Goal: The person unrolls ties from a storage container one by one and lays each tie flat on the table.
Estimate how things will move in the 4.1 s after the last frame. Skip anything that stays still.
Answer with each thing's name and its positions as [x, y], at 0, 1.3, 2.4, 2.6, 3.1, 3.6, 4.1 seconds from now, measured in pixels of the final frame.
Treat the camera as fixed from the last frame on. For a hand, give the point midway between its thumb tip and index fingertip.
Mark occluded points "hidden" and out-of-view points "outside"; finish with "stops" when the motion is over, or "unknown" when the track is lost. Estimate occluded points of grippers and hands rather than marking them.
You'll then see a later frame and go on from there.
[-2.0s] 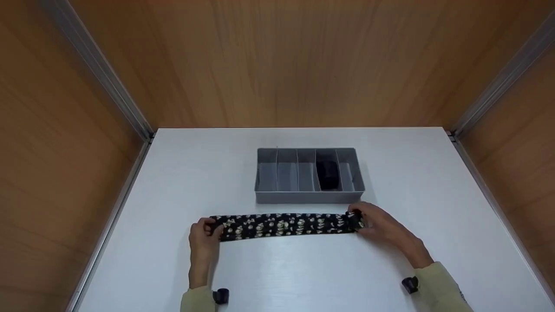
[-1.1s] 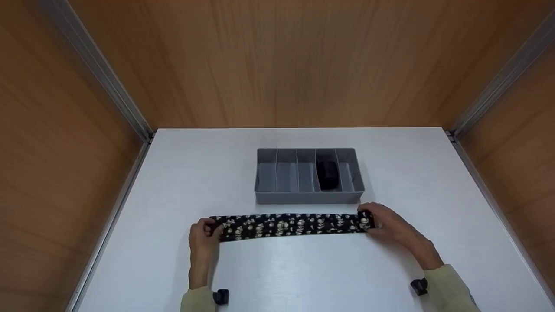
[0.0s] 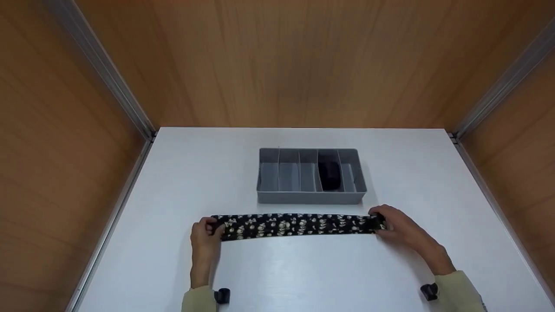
black floral tie: [300, 224] [305, 225] [311, 224] [312, 224] [315, 224] [318, 224] [320, 224]
right hand: [369, 224] [382, 226] [398, 226] [399, 226] [405, 227] [412, 228] [418, 229]

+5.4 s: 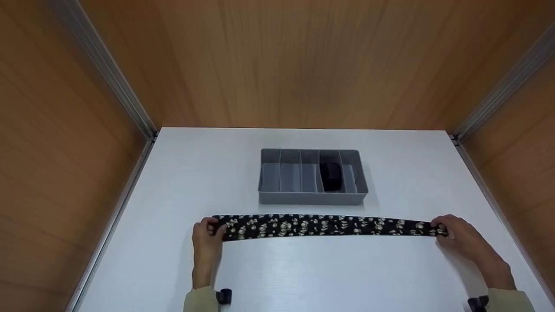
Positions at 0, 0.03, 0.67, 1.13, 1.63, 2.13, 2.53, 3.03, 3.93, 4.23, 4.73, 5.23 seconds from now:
right hand: [430, 233] [430, 233] [437, 234] [439, 232] [446, 230] [451, 231] [455, 229] [459, 229] [464, 231] [465, 227] [455, 215] [444, 204]

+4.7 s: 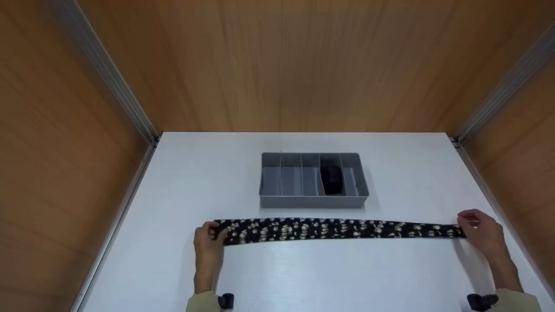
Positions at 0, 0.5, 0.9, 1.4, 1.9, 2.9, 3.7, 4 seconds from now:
right hand: [455, 218] [443, 207] [437, 200] [429, 192] [420, 187] [400, 175] [382, 175] [375, 174]

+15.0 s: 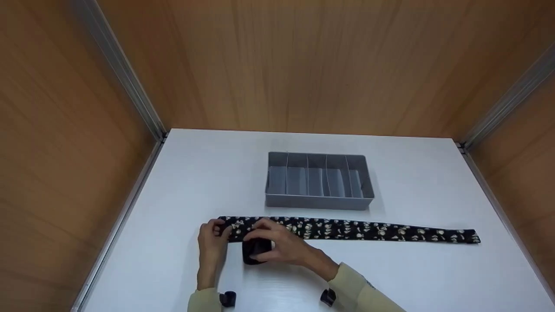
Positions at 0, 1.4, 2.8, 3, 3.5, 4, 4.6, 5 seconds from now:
plain dark tie: [256, 250] [233, 260] [215, 264] [215, 264] [215, 262] [218, 261] [223, 262] [225, 261]
left hand: [223, 225] [214, 235] [200, 255] [199, 254] [198, 253] [198, 253] [202, 253] [204, 252]
right hand: [244, 249] [220, 258] [209, 256] [209, 258] [212, 259] [219, 259] [222, 260] [226, 260]

